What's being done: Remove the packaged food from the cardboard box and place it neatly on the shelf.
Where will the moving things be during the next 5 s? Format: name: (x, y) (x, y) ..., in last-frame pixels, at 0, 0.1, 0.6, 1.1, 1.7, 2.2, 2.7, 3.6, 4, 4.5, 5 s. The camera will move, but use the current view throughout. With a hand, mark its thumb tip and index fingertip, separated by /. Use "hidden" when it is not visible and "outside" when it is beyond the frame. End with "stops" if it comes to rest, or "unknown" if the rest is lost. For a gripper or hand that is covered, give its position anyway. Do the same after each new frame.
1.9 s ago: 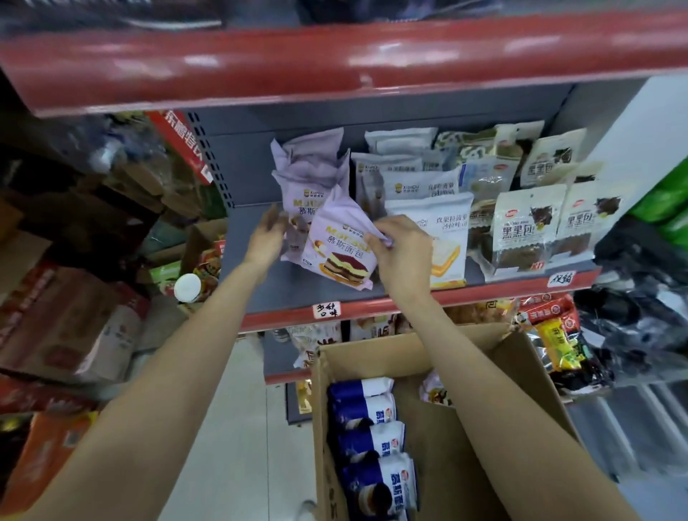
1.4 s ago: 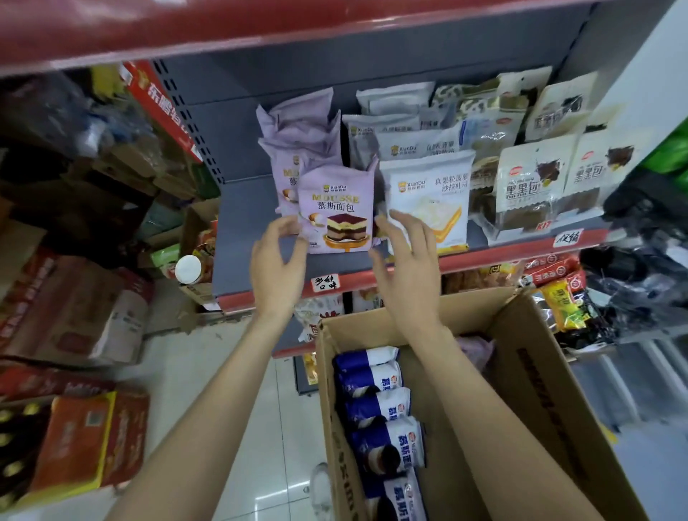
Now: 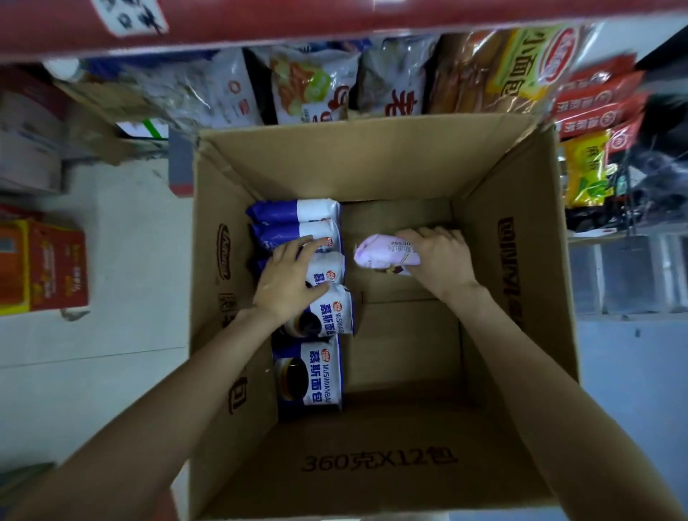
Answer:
lilac mousse bread packet: (387, 254) (371, 267) outside outside outside stops
blue and white bread packet: (320, 314) (320, 314) (320, 314) (320, 314) (320, 314) (320, 314) (323, 311) (335, 319) (319, 284) outside outside
blue and white bread packet: (308, 373) (308, 373) (308, 373) (308, 373) (308, 373) (308, 373) (310, 373) (368, 354) (378, 334) (168, 206) hidden
left hand: (330, 281)/(319, 237) (355, 289)/(343, 228) (76, 124)/(58, 88) outside (211, 243)/(228, 225) (308, 309)/(306, 279) (311, 316)/(311, 282) (333, 329)/(326, 282) (318, 296)/(293, 247) outside outside
right hand: (408, 284)/(407, 250) (399, 286)/(389, 247) (258, 70)/outside outside (326, 242)/(325, 226) (340, 340)/(349, 328) (315, 367)/(335, 343) (366, 348)/(378, 319) (388, 349)/(410, 313) (250, 237)/(305, 120) unknown

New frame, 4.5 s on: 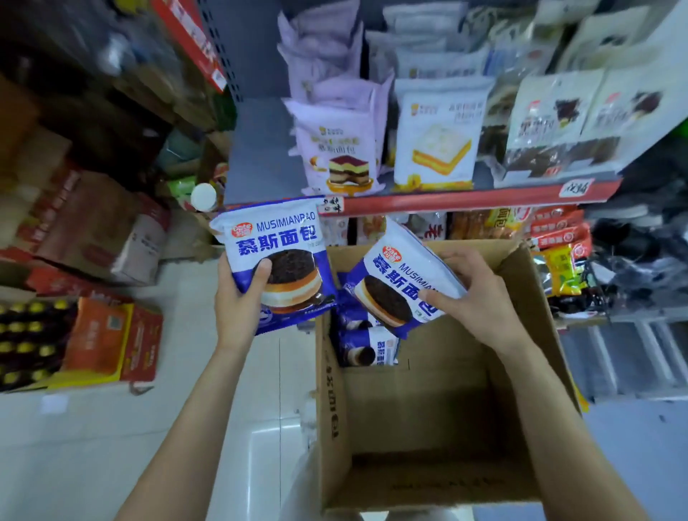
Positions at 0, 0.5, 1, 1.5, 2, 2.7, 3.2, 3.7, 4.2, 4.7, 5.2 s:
blue and white bread packet: (275, 263) (186, 159) (204, 79) (243, 75) (235, 38) stops
blue and white bread packet: (400, 281) (271, 161) (250, 141) (268, 147) (234, 98) (246, 94) stops
blue and white bread packet: (365, 315) (365, 315) (365, 315) (365, 315) (365, 315) (365, 315) (365, 315) (376, 320) (396, 291) (249, 229) (221, 127)
blue and white bread packet: (369, 347) (369, 347) (369, 347) (369, 347) (369, 347) (369, 347) (369, 347) (375, 348) (423, 335) (382, 297) (280, 220)
left hand: (267, 261)/(248, 243) (174, 161)/(158, 139) (192, 82)/(175, 59) (231, 85)/(204, 62) (213, 95)/(204, 71) (214, 122)/(213, 106) (379, 312)/(383, 299) (373, 327)/(371, 303) (390, 298)/(376, 280) (245, 236)/(224, 215) (214, 134)/(205, 114)
right hand: (417, 293)/(439, 257) (291, 167)/(301, 136) (257, 125)/(279, 107) (274, 135)/(294, 123) (257, 97)/(250, 58) (263, 176)/(246, 148) (406, 325)/(404, 309) (375, 361)/(386, 343) (430, 342)/(438, 338) (406, 311)/(423, 288) (300, 232)/(312, 204)

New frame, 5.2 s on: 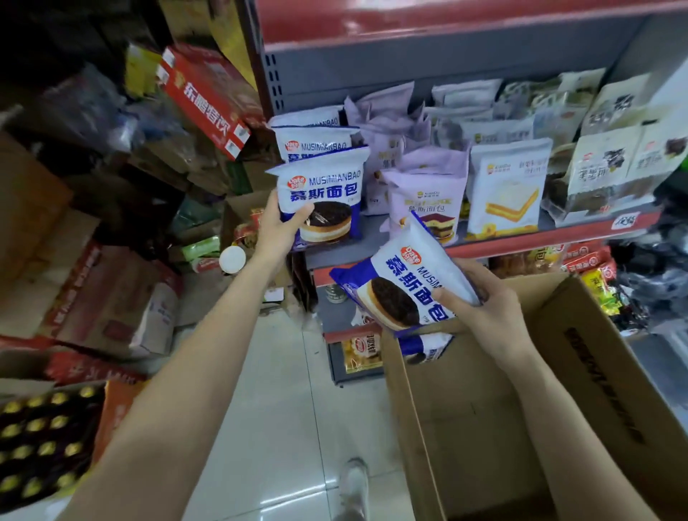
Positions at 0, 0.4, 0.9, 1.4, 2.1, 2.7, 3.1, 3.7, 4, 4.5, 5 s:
blue and white bread packet: (321, 199) (323, 181) (320, 153) stops
blue and white bread packet: (403, 281) (365, 216) (326, 204) (332, 200) (327, 186) stops
blue and white bread packet: (424, 346) (424, 346) (424, 346) (424, 346) (424, 346) (423, 357) (464, 354) (412, 291) (343, 219) (328, 226) (327, 230)
left hand: (310, 205)/(296, 188) (306, 175)/(294, 178) (323, 225)/(300, 194) (335, 224)/(294, 195) (404, 347)/(381, 325) (403, 355)/(385, 334) (404, 355)/(385, 333) (376, 325)/(346, 283) (320, 246)/(306, 219) (306, 241)/(302, 238) (298, 225)/(264, 194)
right hand: (434, 292)/(441, 263) (387, 222)/(395, 196) (338, 186)/(328, 162) (373, 214)/(363, 194) (455, 357)/(451, 338) (437, 357)/(447, 360) (476, 356)/(475, 352) (461, 261)/(457, 263) (342, 216)/(339, 209) (326, 224)/(312, 201) (367, 227)/(361, 188)

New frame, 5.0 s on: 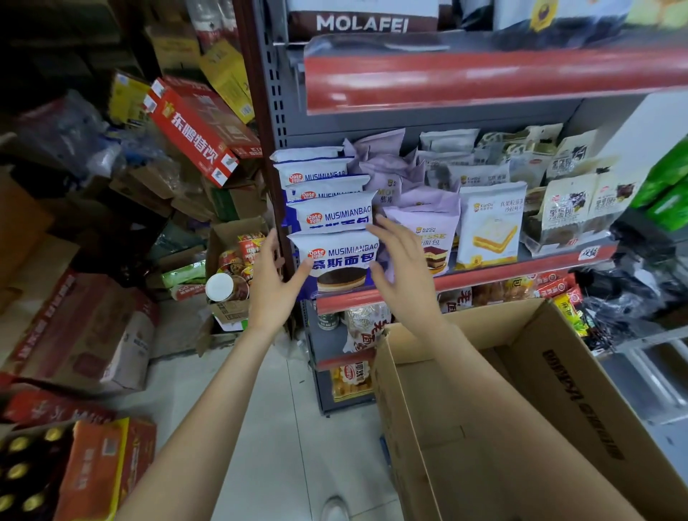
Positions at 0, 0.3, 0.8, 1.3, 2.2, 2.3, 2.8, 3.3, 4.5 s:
blue and white bread packet: (337, 261) (337, 258) (335, 256) (339, 256) (338, 259) (338, 259) (331, 258) (318, 260) (318, 260)
left hand: (309, 257)/(275, 227) (330, 273)/(278, 212) (332, 265)/(280, 223) (336, 252)/(283, 186) (335, 252)/(271, 201) (336, 268)/(276, 215) (337, 275)/(291, 235) (423, 272)/(406, 244) (431, 253)/(391, 213)
right hand: (376, 259)/(371, 224) (345, 272)/(368, 202) (338, 260)/(355, 192) (348, 188)/(346, 168) (333, 193)/(330, 170) (358, 212)/(361, 182) (373, 249)/(368, 212) (464, 215)/(455, 189) (442, 239)/(456, 186)

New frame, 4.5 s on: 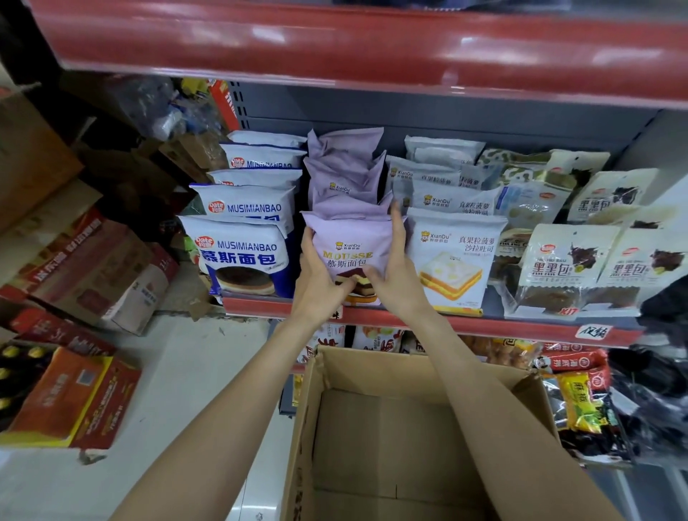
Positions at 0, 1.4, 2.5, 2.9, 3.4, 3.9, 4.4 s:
left hand: (357, 279)/(314, 220) (355, 266)/(357, 201) (352, 272)/(357, 202) (348, 272)/(354, 200) (363, 155)/(361, 145) (361, 167)/(369, 145) (348, 156)/(363, 132)
right hand: (370, 264)/(396, 204) (360, 163)/(357, 156) (374, 150)/(362, 133) (387, 146)/(363, 136) (406, 140)/(399, 130) (397, 142)/(385, 120) (384, 139)/(369, 133)

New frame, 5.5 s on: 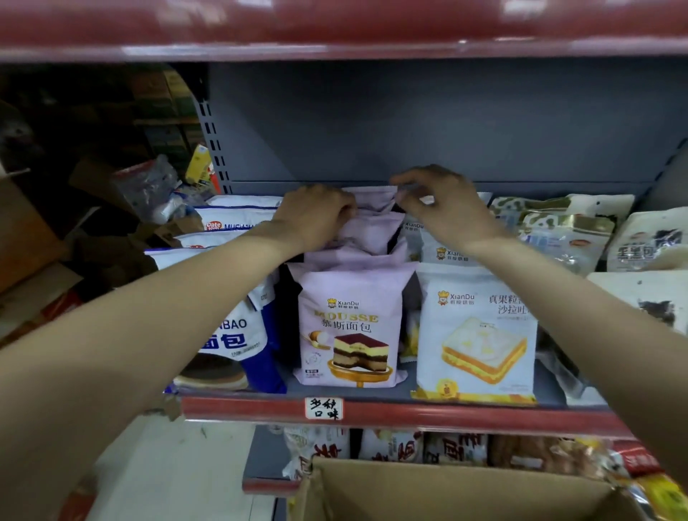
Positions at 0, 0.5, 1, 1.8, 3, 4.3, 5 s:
lilac mousse bread packet: (350, 325) (352, 327) (349, 314) (357, 307) (351, 291) (363, 307) (363, 307)
left hand: (353, 203)/(352, 207) (353, 229)/(354, 202) (373, 240)/(356, 244) (349, 345)/(300, 258) (355, 334)/(296, 253) (476, 373)/(450, 286) (510, 356)/(490, 257)
right hand: (399, 194)/(388, 181) (338, 355)/(375, 276) (341, 343)/(371, 272) (353, 347)/(397, 274) (338, 343)/(379, 261) (488, 374)/(528, 280) (553, 277)/(527, 249)

